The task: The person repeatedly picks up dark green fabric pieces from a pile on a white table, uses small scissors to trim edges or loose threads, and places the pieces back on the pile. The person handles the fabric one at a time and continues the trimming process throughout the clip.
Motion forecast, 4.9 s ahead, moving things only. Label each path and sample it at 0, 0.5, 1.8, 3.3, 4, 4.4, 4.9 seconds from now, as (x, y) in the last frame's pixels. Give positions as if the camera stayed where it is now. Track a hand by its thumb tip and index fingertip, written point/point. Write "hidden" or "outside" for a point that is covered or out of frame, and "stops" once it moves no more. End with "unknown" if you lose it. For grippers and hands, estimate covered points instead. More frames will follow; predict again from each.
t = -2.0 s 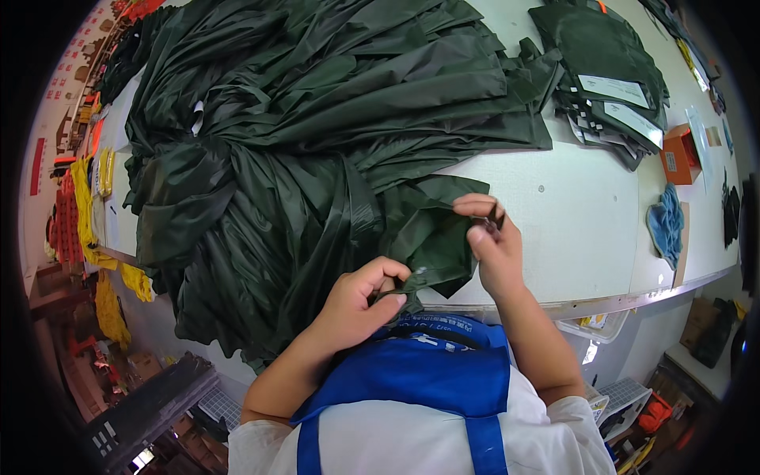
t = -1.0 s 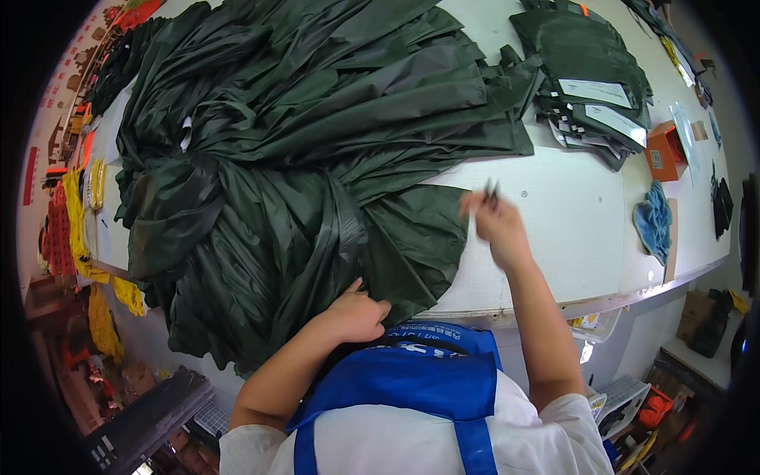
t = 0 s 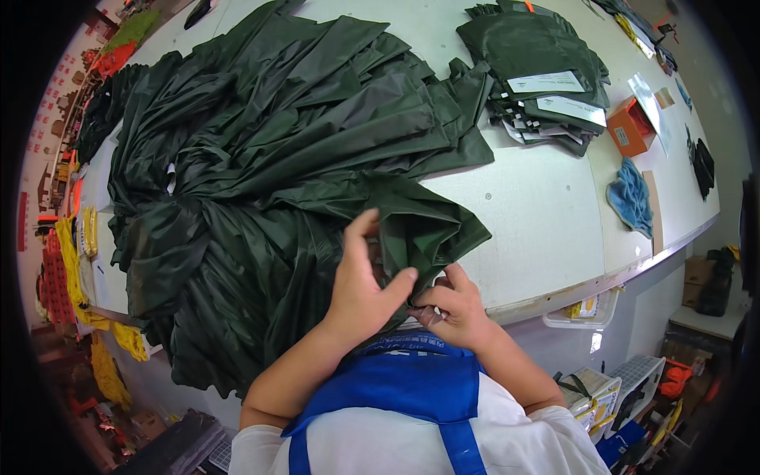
small thread scissors: (435, 312) (491, 246) (463, 291) (453, 316) (470, 169) (444, 145) (386, 270)
dark green fabric piece: (410, 226) (411, 235) (370, 273) hidden hidden hidden hidden
dark green fabric piece: (380, 133) (380, 133) (380, 133) (386, 231) (96, 265) hidden hidden
dark green fabric piece: hidden hidden hidden hidden (386, 142) (382, 142) (381, 158)
left hand: (405, 271)/(373, 209) (354, 267)/(354, 252) (395, 295)/(389, 288) (357, 200)/(364, 200) (70, 355)/(71, 344) (160, 232)/(138, 202) (392, 198)/(381, 133)
right hand: (415, 313)/(417, 302) (462, 245)/(459, 234) (457, 305)/(444, 313) (427, 289)/(418, 292) (458, 171)/(453, 160) (430, 145)/(429, 144) (403, 265)/(380, 248)

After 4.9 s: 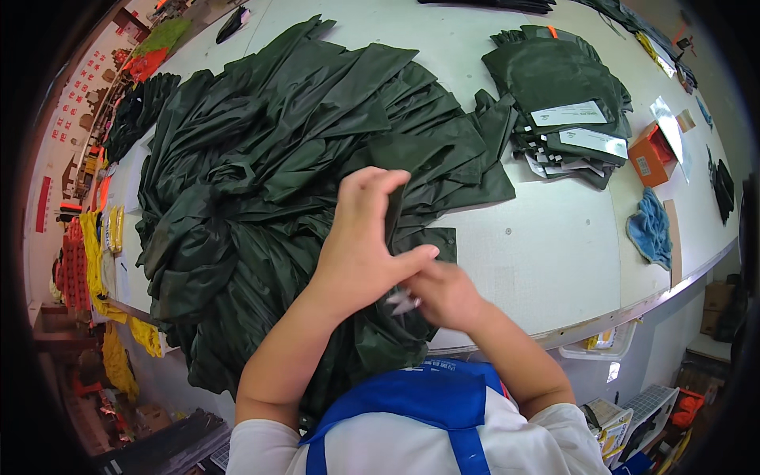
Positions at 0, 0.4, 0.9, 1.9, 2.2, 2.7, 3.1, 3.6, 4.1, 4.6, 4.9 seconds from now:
small thread scissors: (404, 300) (419, 270) (457, 243) (449, 324) (450, 327) (486, 304) (443, 303) (437, 307) (506, 199) hidden hidden
dark green fabric piece: (404, 196) (384, 223) (378, 248) (393, 323) (401, 335) (413, 328) (409, 333) (407, 336) (363, 294) (376, 276) hidden
dark green fabric piece: hidden hidden hidden hidden hidden hidden hidden (424, 155) (424, 155) (438, 149) (425, 190)
left hand: (412, 236)/(403, 176) (362, 246)/(357, 247) (332, 245)/(331, 246) (407, 295)/(414, 291) (413, 305)/(416, 292) (409, 299)/(411, 302) (408, 295)/(415, 300) (407, 301)/(416, 306) (401, 348)/(397, 346) (348, 370)/(355, 366) (394, 290)/(400, 254)
right hand: (420, 296)/(399, 280) (398, 279)/(412, 251) (424, 261)/(427, 254) (437, 298)/(438, 284) (448, 304)/(441, 290) (459, 330)/(475, 287) (453, 311)/(459, 291) (444, 316)/(451, 295) (492, 201)/(491, 196) (470, 145)/(481, 140) (435, 250)/(446, 245)

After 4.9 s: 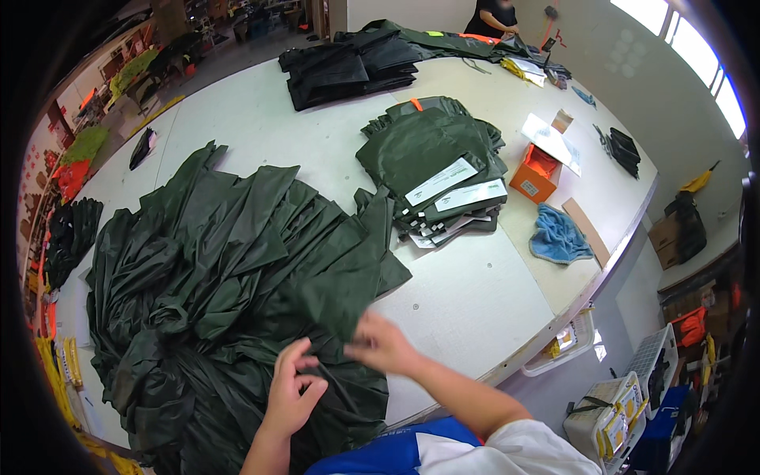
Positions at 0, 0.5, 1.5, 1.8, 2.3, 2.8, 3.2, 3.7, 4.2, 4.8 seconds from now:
small thread scissors: hidden hidden (401, 405) (402, 402) (398, 376) (389, 388) (404, 377) (356, 402) (386, 303) (405, 235)
dark green fabric piece: (327, 303) (336, 352) (323, 367) (323, 370) (317, 374) (318, 374) (320, 372) (315, 370) (311, 392) (272, 382)
dark green fabric piece: hidden hidden hidden hidden hidden hidden hidden hidden (326, 286) (352, 262)
left hand: (328, 389)/(323, 359) (359, 406)/(353, 396) (327, 408)/(327, 392) (326, 413)/(320, 385) (332, 417)/(328, 412) (330, 415)/(326, 415) (327, 416)/(321, 416) (332, 418)/(327, 411) (321, 446)/(324, 446) (321, 425)/(316, 425)
right hand: (352, 348)/(359, 341) (364, 383)/(372, 375) (377, 406)/(375, 396) (382, 403)/(385, 371) (397, 389)/(402, 371) (391, 398)/(394, 381) (394, 387)/(401, 377) (343, 414)/(344, 398) (609, 298)/(605, 296) (397, 244)/(404, 236)

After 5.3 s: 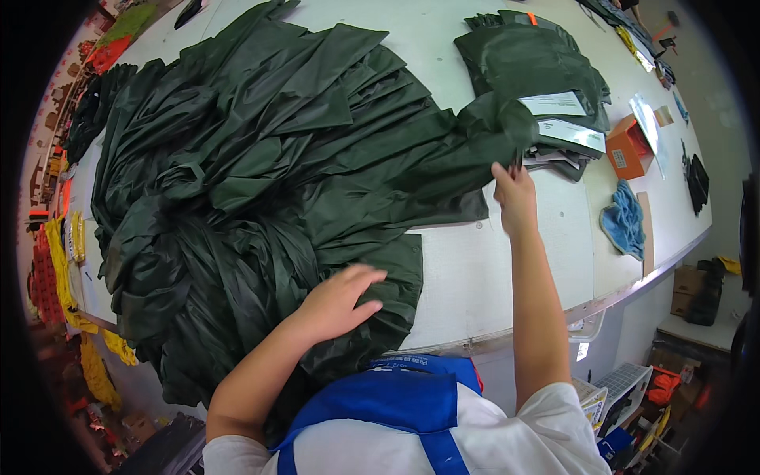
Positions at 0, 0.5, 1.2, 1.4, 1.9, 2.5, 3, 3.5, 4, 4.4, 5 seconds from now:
small thread scissors: (517, 165) (487, 221) (405, 347) (472, 351) (485, 379) (559, 365) (539, 302) (498, 208) (467, 248) (419, 303) (476, 281)
dark green fabric piece: (469, 148) (462, 241) (396, 295) (371, 314) (373, 321) (338, 274) (324, 280) (281, 306) hidden hidden hidden
dark green fabric piece: hidden hidden hidden hidden (445, 200) (445, 200) (445, 200) (445, 200) (426, 205) (411, 265) (397, 290)
left hand: (376, 306)/(381, 280) (450, 354)/(438, 246) (345, 346)/(352, 328) (340, 345)/(314, 303) (336, 354)/(289, 286) (292, 345)/(249, 278) (288, 355)/(237, 298) (290, 415)/(295, 409) (403, 294)/(401, 254) (395, 304)/(389, 275) (358, 312)/(370, 295)
right hand: (490, 168)/(495, 174) (426, 318)/(416, 307) (420, 333)/(407, 316) (450, 338)/(442, 332) (477, 358)/(468, 358) (565, 372)/(566, 373) (555, 341)/(557, 341) (492, 216)/(495, 207) (443, 244)/(456, 218) (412, 316)/(405, 280) (443, 288)/(456, 273)

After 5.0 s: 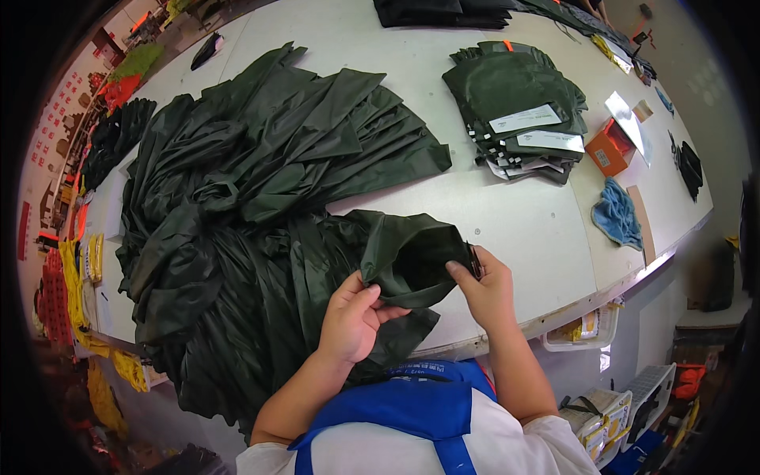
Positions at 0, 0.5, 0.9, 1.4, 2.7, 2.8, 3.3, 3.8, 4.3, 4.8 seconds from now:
small thread scissors: (474, 260) (484, 270) (499, 247) (504, 236) (493, 327) (440, 331) (448, 319) (467, 317) (420, 335) (448, 319)
dark green fabric piece: (406, 255) (400, 267) (406, 278) (403, 290) (369, 294) (367, 294) (355, 297) (363, 297) (363, 295) (365, 288)
left hand: (376, 288)/(385, 274) (354, 302)/(348, 252) (349, 343)/(364, 284) (330, 360)/(349, 324) (395, 336)/(388, 324) (398, 338)/(391, 327) (400, 346)/(392, 334) (398, 346)/(389, 336) (402, 349)/(393, 339) (404, 352)/(397, 341)
right hand: (446, 267)/(457, 257) (461, 273)/(468, 269) (482, 245)/(471, 255) (496, 241)/(466, 237) (455, 316)/(453, 296) (433, 331)/(419, 313) (419, 329)/(416, 323) (445, 336)/(455, 310) (427, 349)/(434, 326) (436, 335)/(448, 305)

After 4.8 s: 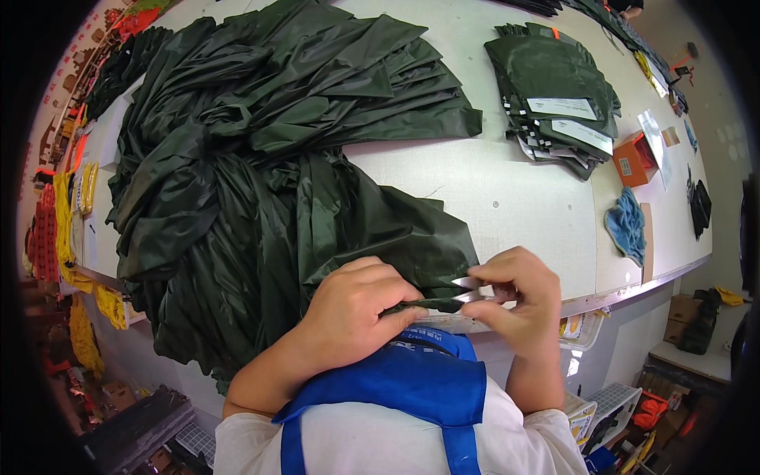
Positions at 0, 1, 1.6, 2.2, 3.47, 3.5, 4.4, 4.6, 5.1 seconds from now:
small thread scissors: (477, 290) (432, 262) (401, 324) (514, 254) (442, 227) (437, 227) (419, 230) (478, 199) (408, 95)
dark green fabric piece: (430, 122) (416, 146) (383, 266) (427, 252) (397, 257) (397, 257) (393, 260) (410, 269) (352, 257)
left hand: (419, 319)/(414, 306) (418, 216)/(407, 162) (385, 211)/(409, 200) (410, 219)/(399, 218) (395, 216)/(402, 208) (395, 217)/(402, 208) (394, 222)/(395, 209) (399, 251)/(402, 237) (353, 314)/(356, 298)
right hand: (460, 305)/(480, 274) (434, 252)/(423, 232) (409, 315)/(396, 302) (485, 246)/(491, 220) (435, 243)/(455, 224) (434, 243)/(453, 223) (423, 245)/(442, 229) (463, 209)/(480, 192) (398, 99)/(387, 99)

